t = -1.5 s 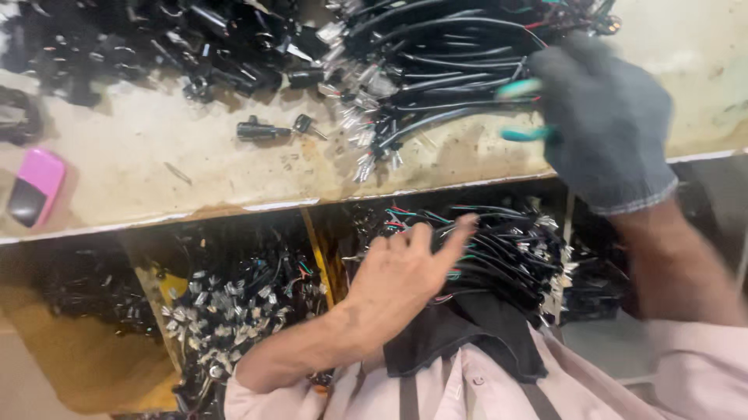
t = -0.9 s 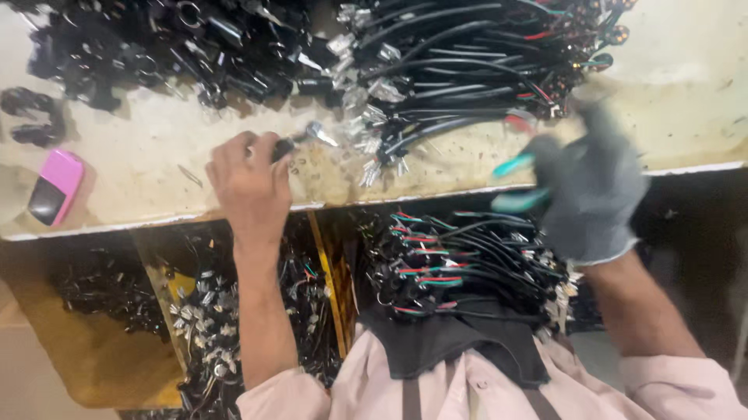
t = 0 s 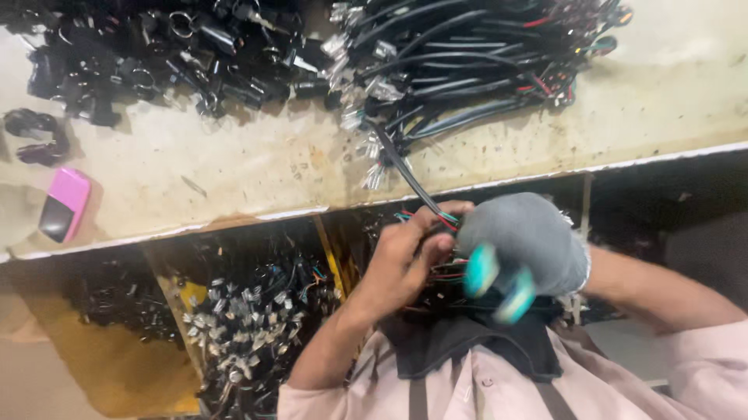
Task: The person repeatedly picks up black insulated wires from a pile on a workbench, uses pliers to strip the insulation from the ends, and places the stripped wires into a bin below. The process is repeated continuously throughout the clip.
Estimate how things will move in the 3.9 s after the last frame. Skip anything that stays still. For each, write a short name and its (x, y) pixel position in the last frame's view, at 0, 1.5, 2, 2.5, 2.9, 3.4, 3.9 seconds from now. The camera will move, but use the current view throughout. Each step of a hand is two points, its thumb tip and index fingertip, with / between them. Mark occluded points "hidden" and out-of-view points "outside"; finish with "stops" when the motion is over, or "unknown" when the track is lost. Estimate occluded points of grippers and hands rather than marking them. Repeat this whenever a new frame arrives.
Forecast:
teal-handled pliers: (497, 280) (531, 137) (503, 154) (508, 219) (621, 185) (544, 157) (529, 168)
black wire harness: (406, 173) (492, 273) (492, 273) hidden hidden hidden hidden
black wire harness: hidden hidden (432, 110) (372, 190) (383, 209) (513, 261) hidden
black wire harness: hidden hidden hidden (470, 127) (470, 127) (470, 127) (458, 141)
black key switch: hidden hidden (314, 171) (437, 233) (442, 250) (395, 246) hidden
left hand: (452, 236)/(458, 209) (355, 207)/(366, 183) (331, 171)/(327, 148) (453, 236)/(452, 216) (459, 264)/(457, 237) (450, 267)/(467, 207) (265, 102)/(263, 86)
right hand: (482, 248)/(473, 233) (512, 132)/(530, 108) (500, 156)/(512, 137) (480, 234)/(474, 227) (489, 225)/(491, 201) (525, 141)/(533, 113) (520, 164)/(524, 143)

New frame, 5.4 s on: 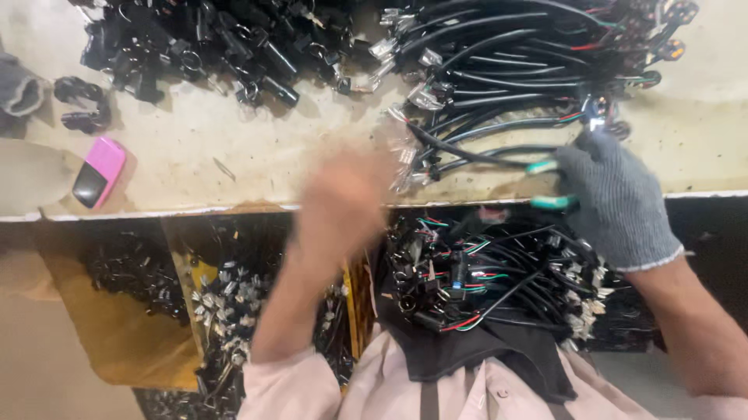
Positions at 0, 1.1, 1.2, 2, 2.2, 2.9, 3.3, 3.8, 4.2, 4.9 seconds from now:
teal-handled pliers: (553, 184) (501, 307) (557, 235) (735, 231) (632, 154) (520, 206) (606, 171) (617, 283) (681, 157) (625, 114)
black wire harness: (473, 156) (430, 182) (419, 183) (452, 198) (515, 249) hidden hidden hidden hidden hidden
black wire harness: (508, 150) (508, 150) (508, 150) (508, 150) (508, 150) (445, 188) (479, 191) (450, 228) (455, 246) (519, 285)
black key switch: hidden (476, 234) (479, 241) (492, 266) (408, 246) hidden hidden hidden hidden hidden
black key switch: hidden hidden hidden hidden hidden (340, 112) (433, 230) (457, 255) (519, 295) (433, 234)
left hand: (374, 165)/(373, 135) (484, 244)/(492, 221) (489, 244)/(486, 219) (514, 283)/(522, 230) (464, 275)/(496, 223) (342, 124)/(333, 98) (439, 237)/(437, 203) (476, 269)/(471, 240) (503, 307)/(509, 253) (411, 243)/(415, 221)
right hand: (569, 183)/(562, 153) (515, 258)/(509, 247) (513, 255)/(511, 240) (575, 233)/(591, 215) (599, 142)/(607, 131) (531, 206)/(528, 185) (535, 188)/(547, 181) (534, 266)/(545, 255) (615, 165)/(618, 164) outside

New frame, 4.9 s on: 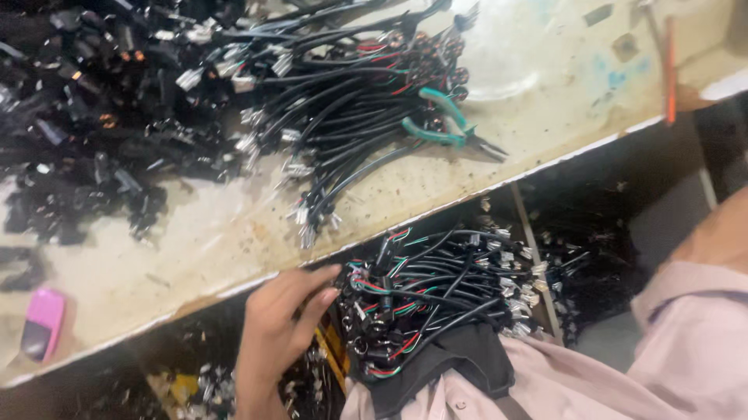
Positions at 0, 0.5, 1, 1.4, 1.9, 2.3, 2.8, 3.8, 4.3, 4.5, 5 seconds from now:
teal-handled pliers: (458, 132) (458, 132) (458, 132) (458, 132) (458, 132) (458, 132) (458, 132) (496, 80) (440, 178) (417, 218) (422, 302)
red-handled brush: hidden (551, 63) (519, 36) (503, 35) outside outside hidden hidden hidden hidden hidden
black wire harness: hidden hidden hidden hidden hidden hidden hidden hidden hidden (390, 188) (408, 178)
black key switch: hidden hidden hidden hidden hidden hidden hidden hidden (190, 229) (312, 257) (383, 263)
left hand: (330, 295)/(327, 274) (316, 149)/(283, 100) (321, 142)/(293, 100) (322, 139)/(297, 99) (312, 145)/(288, 105) (191, 134)/(159, 114) (245, 219)/(243, 192) (239, 209)/(238, 186) (212, 220)/(195, 214) (308, 255)/(313, 234) (394, 264)/(394, 241)
right hand: (704, 16)/outside (580, 34)/(577, 37) (493, 20)/(488, 26) (483, 16)/(474, 23) outside outside (543, 84)/(614, 8) (464, 110)/(477, 93) unknown

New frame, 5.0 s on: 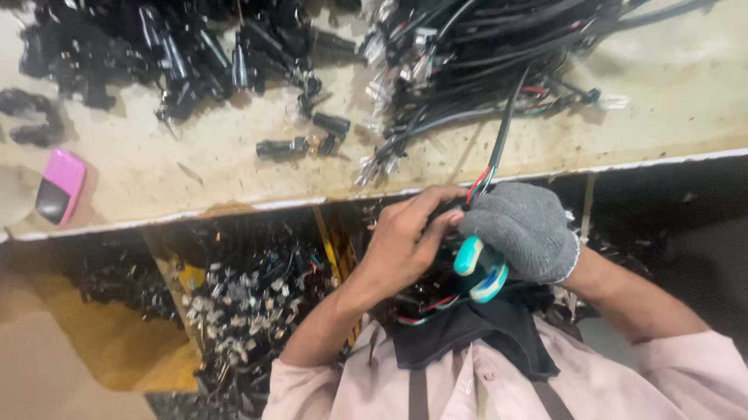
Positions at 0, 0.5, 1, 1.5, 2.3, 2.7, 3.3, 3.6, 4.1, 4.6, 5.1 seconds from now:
teal-handled pliers: (479, 266) (489, 241) (731, 210) (560, 70) (525, 161) (512, 165) (519, 186) (665, 228) (651, 52) (523, 156) (513, 212)
black wire harness: (505, 126) (504, 129) (508, 130) (560, 166) (492, 299) (492, 299) hidden hidden hidden hidden hidden
black wire harness: hidden hidden hidden hidden (442, 135) (451, 141) (403, 144) (409, 183) (489, 280) hidden hidden
black wire harness: hidden hidden hidden hidden hidden hidden hidden hidden hidden (451, 132) (383, 194)
black key switch: (446, 213) (447, 214) (460, 221) (574, 281) hidden hidden hidden hidden hidden hidden hidden
black key switch: (331, 124) (331, 124) (331, 124) (331, 124) (321, 124) (357, 157) (454, 220) (447, 245) hidden hidden hidden
black key switch: (280, 148) (280, 148) (280, 148) (280, 148) (280, 148) (280, 148) (280, 148) (280, 148) (280, 148) (387, 205) (440, 220)
left hand: (458, 218)/(465, 194) (460, 221)/(466, 199) (470, 227)/(475, 205) (550, 269)/(568, 208) (357, 185)/(378, 157) (370, 177)/(360, 142) (463, 230)/(461, 197) (471, 257)/(467, 221) (347, 212)/(355, 188) (411, 231)/(388, 179) (448, 227)/(460, 190)
right hand: (476, 235)/(467, 220) (483, 217)/(488, 209) (525, 191)/(527, 175) (530, 75)/(537, 52) (546, 150)/(532, 121) (528, 167)/(527, 141) (485, 203)/(488, 194) (506, 214)/(512, 200) (603, 99)/(619, 87) (532, 153)/(555, 144) (478, 233)/(471, 206)

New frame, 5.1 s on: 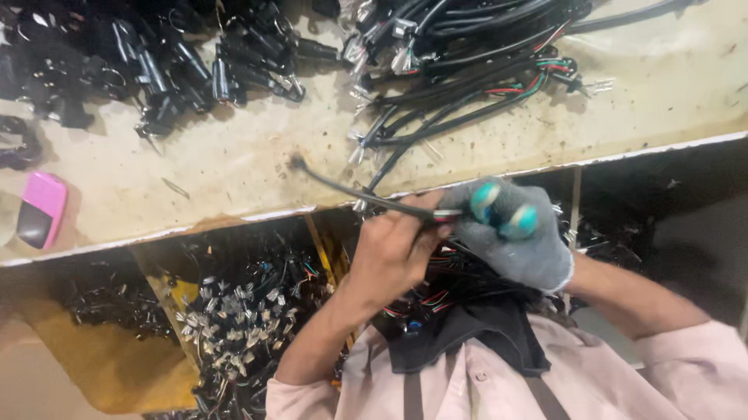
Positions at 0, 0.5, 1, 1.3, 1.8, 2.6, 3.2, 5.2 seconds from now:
teal-handled pliers: (503, 210) (609, 149) (513, 146) (516, 166) (576, 172) (486, 151) (495, 168) (563, 130)
black wire harness: (372, 198) (376, 212) (482, 280) hidden hidden hidden hidden hidden
black wire harness: hidden hidden (430, 123) (439, 126) (459, 178) (490, 260) hidden hidden
black wire harness: hidden hidden hidden hidden (420, 143) (390, 163) (420, 149) (521, 276)
black key switch: (430, 222) (438, 251) hidden hidden hidden hidden hidden hidden
black key switch: hidden hidden hidden (311, 83) (436, 215) hidden hidden hidden
left hand: (439, 227)/(449, 190) (459, 261)/(463, 205) (302, 70)/(303, 28) (319, 100)/(308, 78) (440, 220)/(455, 195) (430, 253)/(445, 194) (276, 122)/(261, 104) (425, 271)/(452, 213)
right hand: (469, 232)/(460, 205) (480, 188)/(487, 173) (526, 107)/(540, 103) (512, 150)/(543, 132) (508, 168)/(510, 159) (475, 164)/(473, 131) (504, 163)/(509, 141) (625, 86)/(613, 67)

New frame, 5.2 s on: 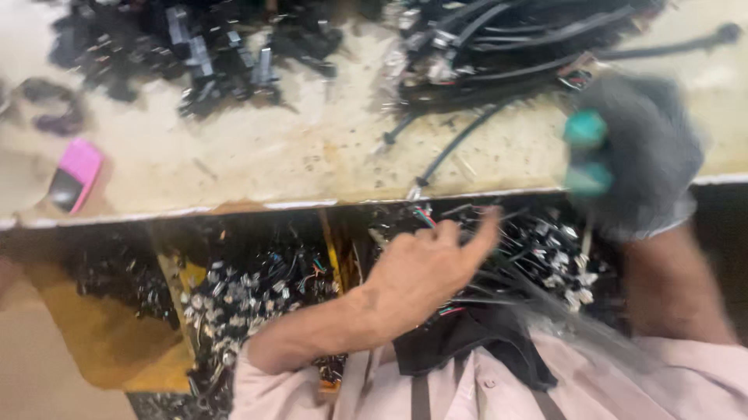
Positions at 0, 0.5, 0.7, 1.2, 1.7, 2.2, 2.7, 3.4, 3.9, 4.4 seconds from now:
teal-handled pliers: (587, 154) (558, 154) (536, 203) (499, 184) (512, 230) (534, 229) (674, 186) (510, 178) (538, 171) (530, 194)
black wire harness: hidden (465, 132) (461, 160) (434, 162) (420, 127) (405, 199) (433, 180) (489, 267) hidden hidden
black wire harness: hidden hidden (540, 116) (540, 116) (540, 116) (540, 116) (540, 116) (463, 130) (456, 145) (464, 128)
black key switch: hidden hidden (285, 95) (448, 212) (452, 215) (462, 236) (480, 245) hidden hidden hidden
black key switch: hidden hidden hidden hidden hidden hidden hidden (324, 61) (451, 217) (431, 223)
left hand: (437, 277)/(470, 223) (275, 65)/(284, 42) (306, 102)/(282, 82) (450, 220)/(462, 191) (466, 221)/(467, 196) (478, 242)/(474, 209) (486, 263)/(493, 204) (321, 84)/(314, 56) (464, 248)/(464, 215) (448, 229)/(446, 209)
right hand: (652, 117)/(642, 98) (552, 146)/(570, 133) (553, 153)/(567, 137) (520, 184)/(522, 160) (488, 228)/(487, 208) (495, 236)/(498, 228) (536, 191)/(533, 186) (537, 177)/(527, 147) (555, 180)/(550, 142) (542, 195)/(541, 163)

